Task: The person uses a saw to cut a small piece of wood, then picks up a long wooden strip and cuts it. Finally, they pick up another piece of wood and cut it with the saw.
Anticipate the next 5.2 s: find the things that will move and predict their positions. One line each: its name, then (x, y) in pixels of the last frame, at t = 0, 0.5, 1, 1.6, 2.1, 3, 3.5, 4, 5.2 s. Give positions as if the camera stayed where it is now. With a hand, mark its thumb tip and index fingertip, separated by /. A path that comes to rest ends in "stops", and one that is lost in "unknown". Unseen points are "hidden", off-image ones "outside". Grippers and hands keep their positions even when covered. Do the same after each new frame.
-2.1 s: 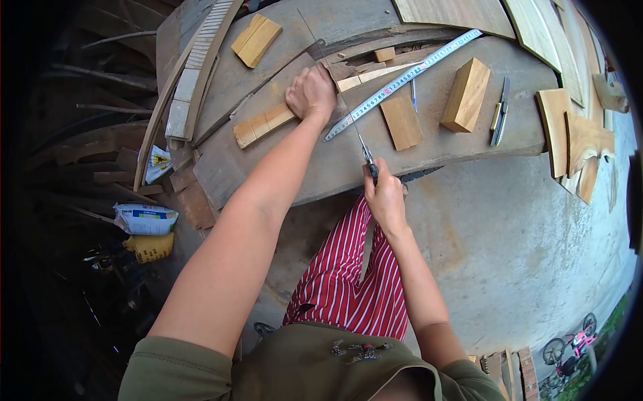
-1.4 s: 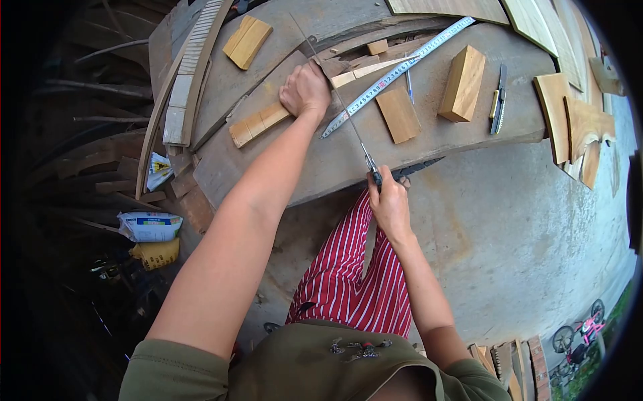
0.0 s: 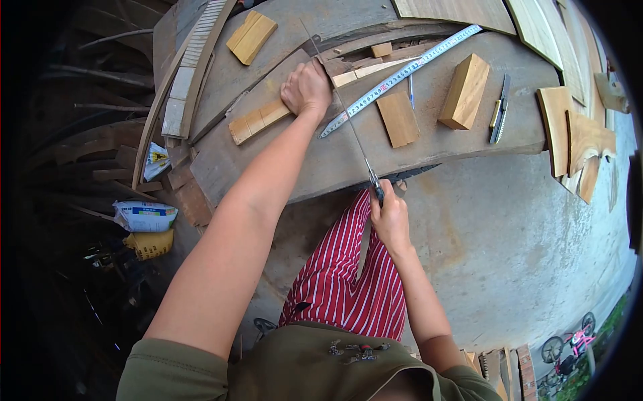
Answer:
hand saw with dark handle: (357, 134) (360, 145) (365, 151) (359, 140) (363, 153) (358, 138) (351, 122) (345, 105) (354, 131)
right hand: (375, 196)/(380, 190) (380, 203)/(385, 202) (382, 213)/(388, 211) (378, 202)/(381, 193) (378, 214)/(383, 205) (374, 199)/(379, 193) (368, 183)/(373, 180) (364, 168)/(370, 169) (372, 194)/(377, 190)

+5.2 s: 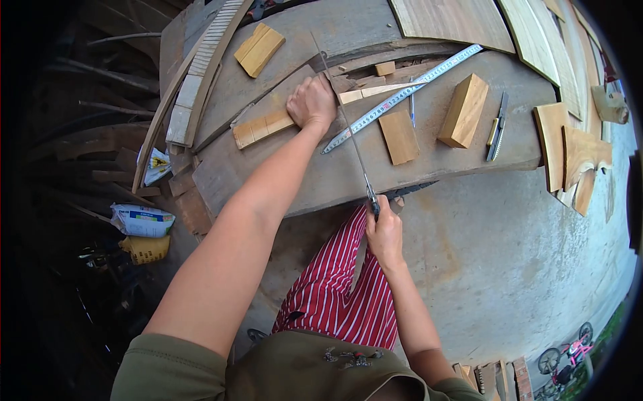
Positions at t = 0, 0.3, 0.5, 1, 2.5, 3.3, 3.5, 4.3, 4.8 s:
hand saw with dark handle: (356, 147) (356, 146) (351, 129) (346, 117) (359, 151) (355, 139) (371, 184) (351, 123) (353, 125)
right hand: (371, 209)/(377, 206) (373, 206)/(378, 205) (366, 187)/(372, 187) (360, 177)/(366, 176) (372, 211)/(377, 206) (368, 201)/(372, 196) (384, 244)/(387, 235) (366, 184)/(371, 182) (368, 186)/(373, 184)

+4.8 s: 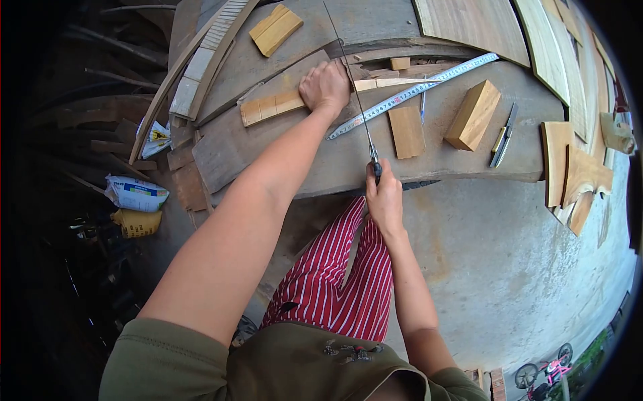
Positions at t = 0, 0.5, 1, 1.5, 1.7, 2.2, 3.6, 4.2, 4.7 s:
hand saw with dark handle: (363, 114) (366, 131) (367, 153) (371, 169) (360, 114) (358, 107) (373, 177) (369, 163) (371, 167)
right hand: (372, 177)/(377, 175) (371, 191)/(376, 189) (371, 212)/(376, 208) (375, 224)/(379, 217) (368, 177)/(373, 175) (368, 173)/(373, 167) (376, 232)/(379, 225) (374, 222)/(378, 217) (378, 225)/(381, 221)

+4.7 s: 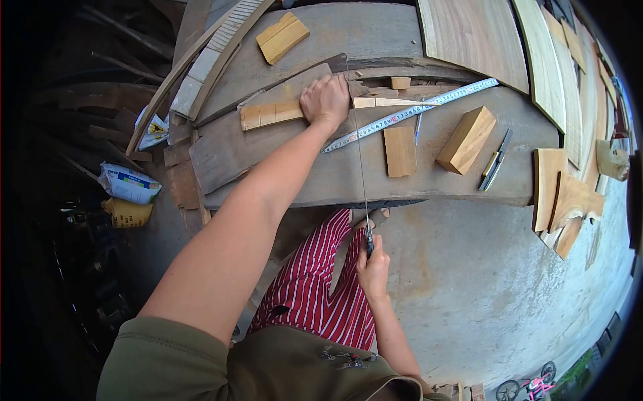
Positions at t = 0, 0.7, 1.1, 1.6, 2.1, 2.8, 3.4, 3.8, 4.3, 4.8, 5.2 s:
hand saw with dark handle: (363, 182) (359, 136) (365, 181) (366, 189) (366, 186) (362, 160) (360, 148) (363, 188) (364, 182) (361, 165) (357, 117)
right hand: (365, 239)/(368, 235) (362, 198)/(367, 195) (366, 239)/(369, 235) (366, 252)/(370, 241) (365, 246)/(369, 238) (364, 222)/(369, 216) (358, 205)/(362, 203) (363, 242)/(365, 239) (363, 240)/(367, 235) (360, 219)/(365, 217) (358, 177)/(364, 179)

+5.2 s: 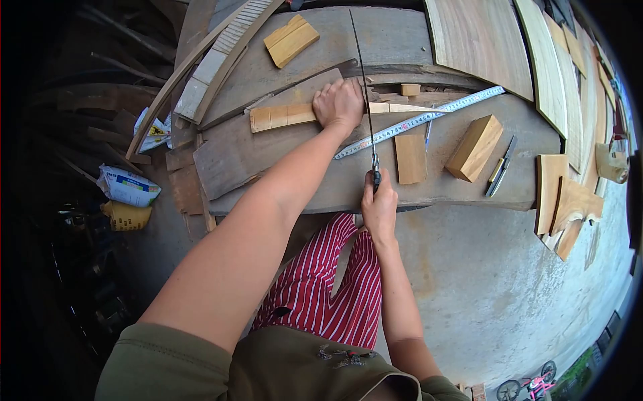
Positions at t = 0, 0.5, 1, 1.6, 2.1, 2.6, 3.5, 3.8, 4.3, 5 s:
hand saw with dark handle: (370, 124) (370, 128) (393, 207) (387, 199) (363, 197) (360, 198) (358, 161) (360, 179) (361, 172) (365, 185)
left hand: (356, 78)/(347, 90) (356, 81)/(347, 93) (355, 79)/(346, 93) (343, 84)/(339, 97) (334, 92)/(331, 95) (334, 93)/(331, 97) (330, 94)/(329, 99) stops
right hand: (370, 185)/(376, 186) (371, 189)/(375, 190) (388, 273)/(388, 270) (385, 261)/(386, 259) (367, 255)/(372, 248) (368, 257)/(372, 249) (364, 219)/(370, 213) (366, 233)/(371, 227) (366, 224)/(371, 220) (369, 238)/(374, 232)

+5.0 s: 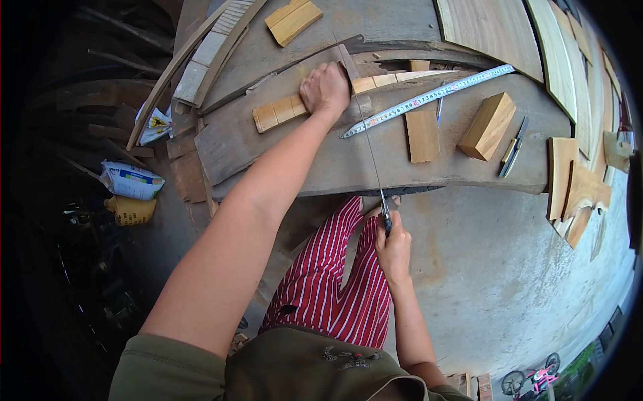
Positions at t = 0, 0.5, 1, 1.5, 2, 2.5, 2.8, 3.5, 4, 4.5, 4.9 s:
hand saw with dark handle: (375, 164) (377, 168) (377, 162) (377, 164) (375, 158) (371, 136) (365, 120) (364, 117) (361, 108) (360, 106) (369, 135)
right hand: (380, 220)/(386, 214) (382, 223)/(388, 216) (383, 217)/(387, 210) (383, 217)/(389, 212) (382, 210)/(387, 204) (381, 191)/(387, 187) (380, 180)/(384, 178) (376, 177)/(382, 175) (375, 170)/(381, 165) (373, 163)/(378, 162) (379, 191)/(385, 188)

